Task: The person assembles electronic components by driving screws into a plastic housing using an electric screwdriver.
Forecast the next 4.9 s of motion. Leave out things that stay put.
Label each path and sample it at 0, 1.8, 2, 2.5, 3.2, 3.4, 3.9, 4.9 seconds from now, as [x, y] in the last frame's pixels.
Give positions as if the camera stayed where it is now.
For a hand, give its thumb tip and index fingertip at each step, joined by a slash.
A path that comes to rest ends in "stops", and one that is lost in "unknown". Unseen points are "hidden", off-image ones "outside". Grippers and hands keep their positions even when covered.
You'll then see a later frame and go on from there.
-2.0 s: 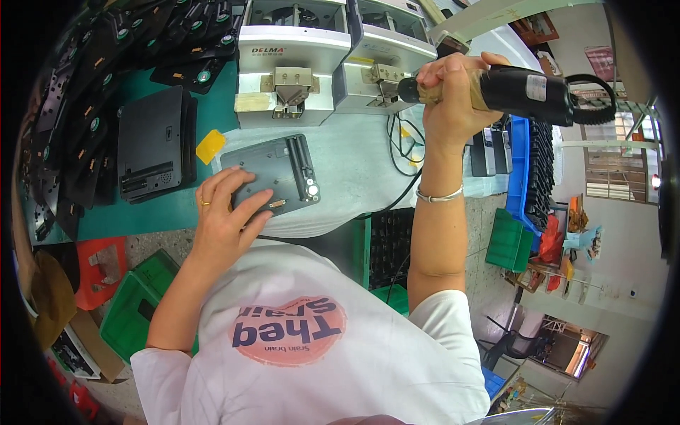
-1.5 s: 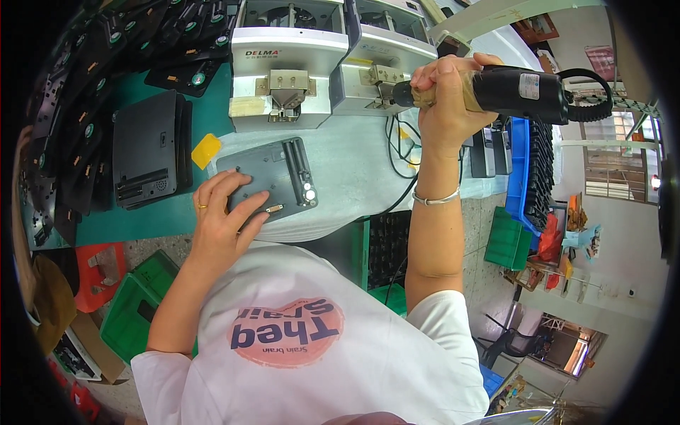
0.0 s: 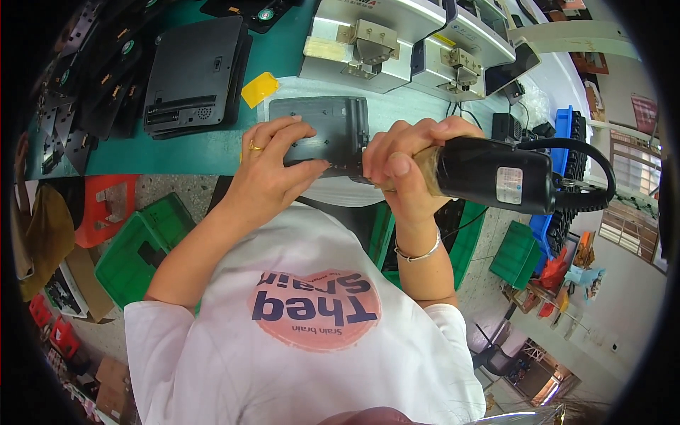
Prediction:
black electric screwdriver with taped grip: [459, 170] [552, 176] [565, 138] [555, 123] [553, 112] [553, 89] [459, 166] [397, 179]
right hand: [393, 161]/[440, 123] [530, 131]/[566, 133] [553, 98]/[586, 111] [530, 78]/[566, 88] [527, 70]/[559, 75] [528, 61]/[552, 59] [407, 151]/[460, 105] [325, 150]/[380, 125]

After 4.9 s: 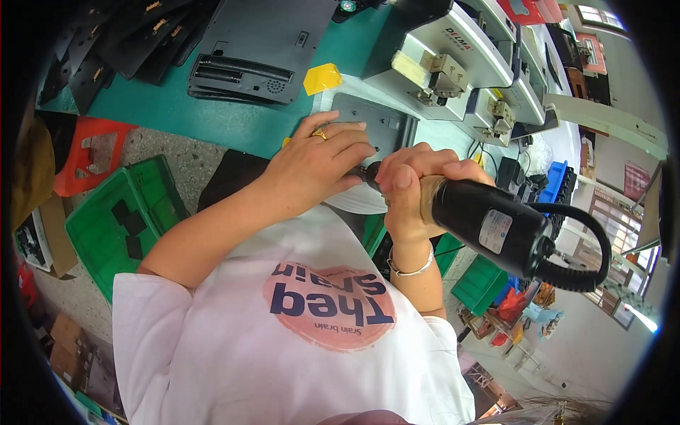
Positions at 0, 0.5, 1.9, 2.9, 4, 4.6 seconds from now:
black electric screwdriver with taped grip: [455, 207] [478, 204] [496, 215] [527, 208] [544, 88] [525, 201]
black plastic housing plate: [370, 138] [369, 138] [268, 28] [265, 40] stops
black plastic housing plate: hidden hidden hidden hidden [379, 165] [364, 140]
left hand: [353, 182]/[367, 155] [351, 177]/[377, 129] [299, 79]/[235, 16] unknown
right hand: [394, 163]/[450, 158] [447, 176]/[492, 167] [491, 193]/[513, 188] [527, 190]/[544, 179] [485, 55]/[531, 47] [505, 175]/[532, 163]

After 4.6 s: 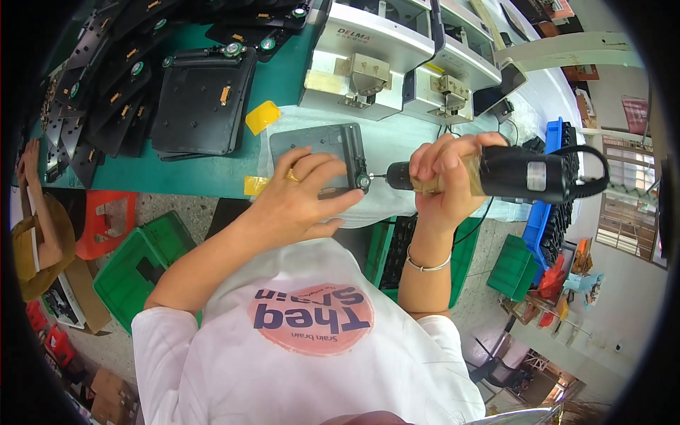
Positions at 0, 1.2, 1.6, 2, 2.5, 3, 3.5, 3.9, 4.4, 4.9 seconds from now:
black electric screwdriver with taped grip: [484, 173] [463, 185] [466, 179] [469, 195] [474, 224] [475, 215] [466, 191] [461, 190] [471, 185] [446, 188]
left hand: [331, 221]/[355, 195] [341, 208]/[361, 191] unknown
right hand: [450, 153]/[483, 129] [420, 161]/[471, 140] [435, 158]/[479, 134] [441, 178]/[492, 155] [443, 217]/[498, 182] [437, 206]/[492, 167] [432, 167]/[479, 147] [426, 164]/[474, 145] [443, 161]/[485, 141] [392, 160]/[454, 138]

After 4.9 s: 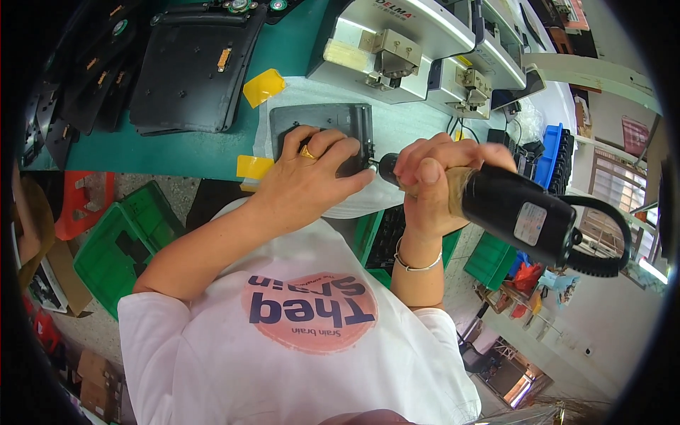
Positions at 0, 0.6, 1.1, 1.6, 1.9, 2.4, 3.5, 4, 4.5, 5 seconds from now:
black electric screwdriver with taped grip: [475, 198] [510, 166] [533, 133] [534, 126] [522, 61] [499, 208] [478, 230] [480, 233] [482, 226] [486, 220]
black plastic housing plate: [321, 141] [323, 142] [327, 140] [325, 141] [325, 144] [325, 142] [324, 141] [325, 141] [325, 144] [337, 160]
left hand: [339, 186]/[366, 177] [343, 184]/[365, 177] [348, 185]/[367, 175] [346, 185]/[365, 175] [345, 192]/[362, 173] [345, 187]/[367, 171] [347, 189]/[367, 171] [363, 176]/[370, 171] [367, 170]/[367, 166] outside/[359, 405]
right hand: [423, 158]/[489, 146] [481, 139]/[517, 124] [501, 75]/[550, 86] [496, 68]/[548, 79] [452, 27]/[504, 9] [467, 185]/[510, 166] [446, 201]/[490, 193] [453, 214]/[498, 196] [444, 209]/[506, 173] [501, 285]/[513, 173]

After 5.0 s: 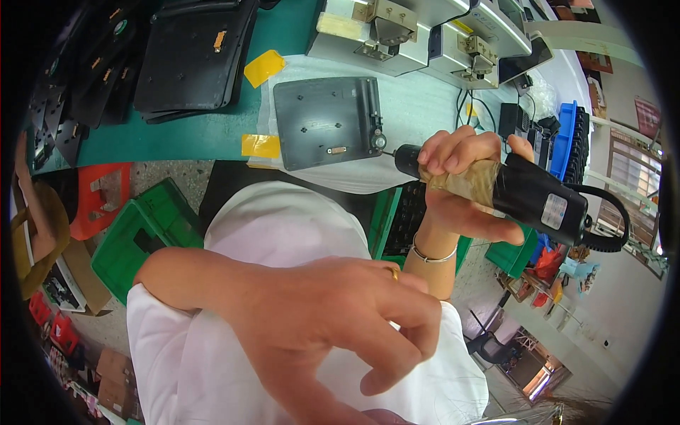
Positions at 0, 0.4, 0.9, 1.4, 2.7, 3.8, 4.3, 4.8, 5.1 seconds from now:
black electric screwdriver with taped grip: [499, 185] [498, 188] [502, 188] [497, 195] [489, 179] [490, 204] [487, 216] [489, 206] [485, 210]
left hand: outside/[356, 392] outside/[384, 385] [422, 421]/[413, 378] [371, 149]/[376, 144] [367, 148]/[373, 142] [372, 140]/[371, 136] [366, 142]/[370, 135] stops
right hand: [520, 258]/[523, 132] [527, 253]/[524, 136] [528, 253]/[531, 138] [520, 258]/[519, 145] [532, 227]/[506, 117] [505, 278]/[507, 142] [494, 297]/[506, 172] [523, 271]/[523, 152] [508, 284]/[509, 169]

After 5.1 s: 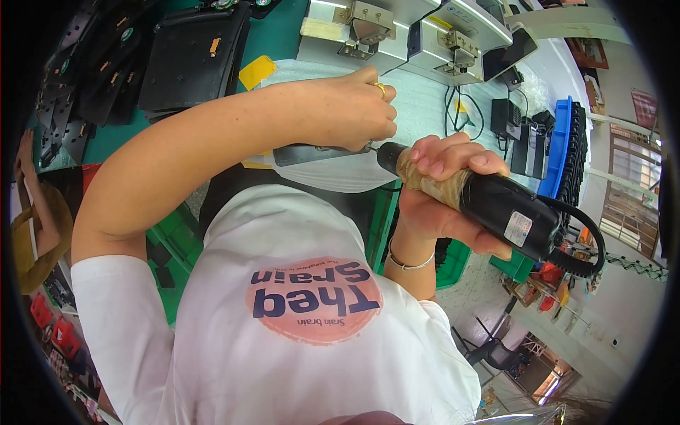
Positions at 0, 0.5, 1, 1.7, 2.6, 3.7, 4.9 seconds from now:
black electric screwdriver with taped grip: [471, 194] [475, 194] [475, 203] [471, 203] [478, 164] [460, 190] [520, 160]
left hand: [357, 140]/[360, 133] [360, 140]/[362, 135] [353, 141]/[365, 132] [354, 145]/[363, 141] [343, 153]/[363, 133] [336, 159]/[358, 145] [308, 163]/[319, 152]
right hand: [502, 272]/[490, 149] [489, 249]/[497, 136] [488, 267]/[490, 164] [470, 265]/[486, 164] [541, 238]/[492, 102] [433, 165]/[475, 155] [525, 142]/[549, 122]

